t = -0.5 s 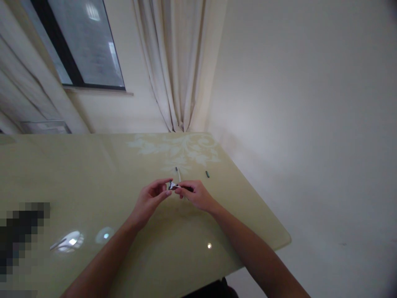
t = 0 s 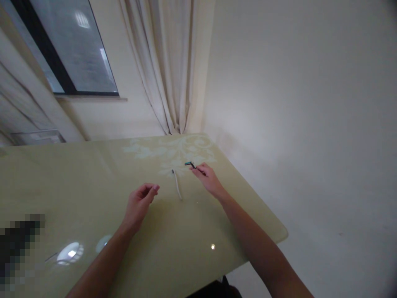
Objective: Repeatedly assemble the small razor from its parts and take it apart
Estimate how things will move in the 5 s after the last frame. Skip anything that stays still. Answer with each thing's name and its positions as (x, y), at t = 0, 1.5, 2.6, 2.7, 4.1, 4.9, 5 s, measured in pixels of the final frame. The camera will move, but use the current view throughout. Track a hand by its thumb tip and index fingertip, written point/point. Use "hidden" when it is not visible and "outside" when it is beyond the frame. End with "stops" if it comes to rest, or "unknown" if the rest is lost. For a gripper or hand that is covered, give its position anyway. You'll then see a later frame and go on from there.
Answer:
black and silver razor handle: (198, 170) (218, 174) stops
white toothbrush: (177, 185) (188, 170) (198, 170) (193, 172) (189, 178) (183, 184) (184, 186)
green and black razor cartridge: (188, 164) (213, 165) stops
green and black razor cartridge: hidden hidden (179, 185) (176, 184) (180, 187) (167, 181) (166, 181)
left hand: (159, 186)/(159, 189) (186, 178)/(184, 184) (179, 187)/(177, 180) (176, 188)/(173, 180) (183, 192)/(181, 182) (172, 185)/(167, 178) (172, 185)/(167, 179)
right hand: (192, 170)/(190, 172) (199, 164)/(198, 171) (189, 170)/(189, 178) (184, 174)/(184, 180) (183, 184)/(184, 189) (185, 188)/(192, 196) (185, 189)/(192, 197)

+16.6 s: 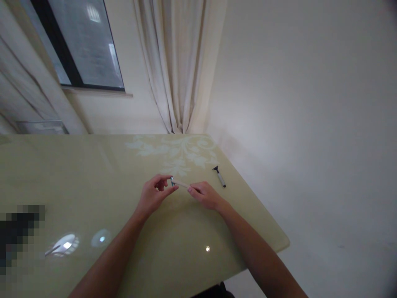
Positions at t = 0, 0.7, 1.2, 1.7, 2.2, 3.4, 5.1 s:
white toothbrush: (187, 187) (188, 185) (187, 186) (187, 185) hidden (228, 167) (237, 180)
green and black razor cartridge: (172, 181) (172, 180) (172, 181) (173, 182) (174, 182) (202, 178) hidden
left hand: (176, 186)/(172, 178) (176, 185)/(172, 178) (177, 185)/(172, 178) (177, 186)/(173, 178) (179, 185)/(173, 177) (204, 181)/(201, 174) unknown

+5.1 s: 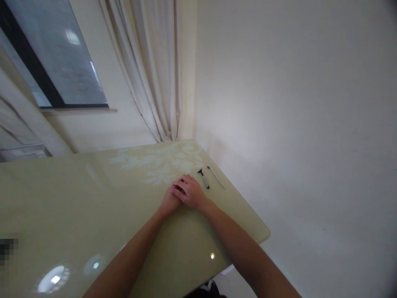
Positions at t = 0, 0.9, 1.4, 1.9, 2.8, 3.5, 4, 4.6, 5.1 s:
black and silver razor handle: (205, 180) (205, 175) (205, 172) (205, 177) (140, 193) (140, 199) stops
white toothbrush: (216, 177) (216, 177) (216, 177) (216, 177) (216, 177) (212, 175) (186, 175) (161, 185) (155, 188)
green and black razor cartridge: (200, 171) (199, 171) (199, 172) (200, 171) (137, 186) stops
green and black razor cartridge: hidden (192, 182) (189, 181) (127, 197) (125, 198) (124, 198) (123, 199) stops
right hand: (172, 191)/(172, 186) (194, 166)/(190, 176) (204, 169)/(202, 172) (205, 178)/(204, 175) (141, 196)/(141, 191) (211, 174)/(208, 170) (192, 179)/(187, 176) (163, 194)/(160, 192) (156, 196)/(156, 191)

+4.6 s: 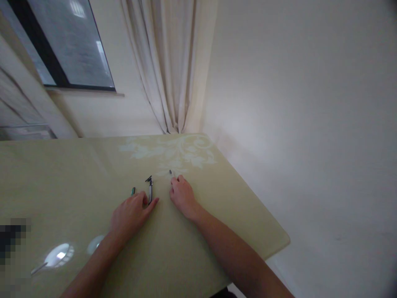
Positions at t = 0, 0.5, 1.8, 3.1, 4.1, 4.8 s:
black and silver razor handle: (151, 191) (151, 191) (176, 184) (172, 199) (209, 168) (207, 170)
white toothbrush: (174, 180) (169, 182) (176, 188) stops
green and black razor cartridge: (148, 178) (148, 178) (167, 178) (163, 199) (199, 176) (202, 178)
left hand: (157, 198)/(146, 207) (156, 198)/(148, 207) (155, 191)/(159, 184) (167, 206)/(168, 191) (202, 182)/(200, 176) (193, 184)/(190, 185)
right hand: (173, 188)/(170, 185) (166, 190)/(166, 184) (175, 185)/(173, 193) (171, 197)/(178, 206) (210, 158)/(208, 175) (206, 159)/(206, 176)

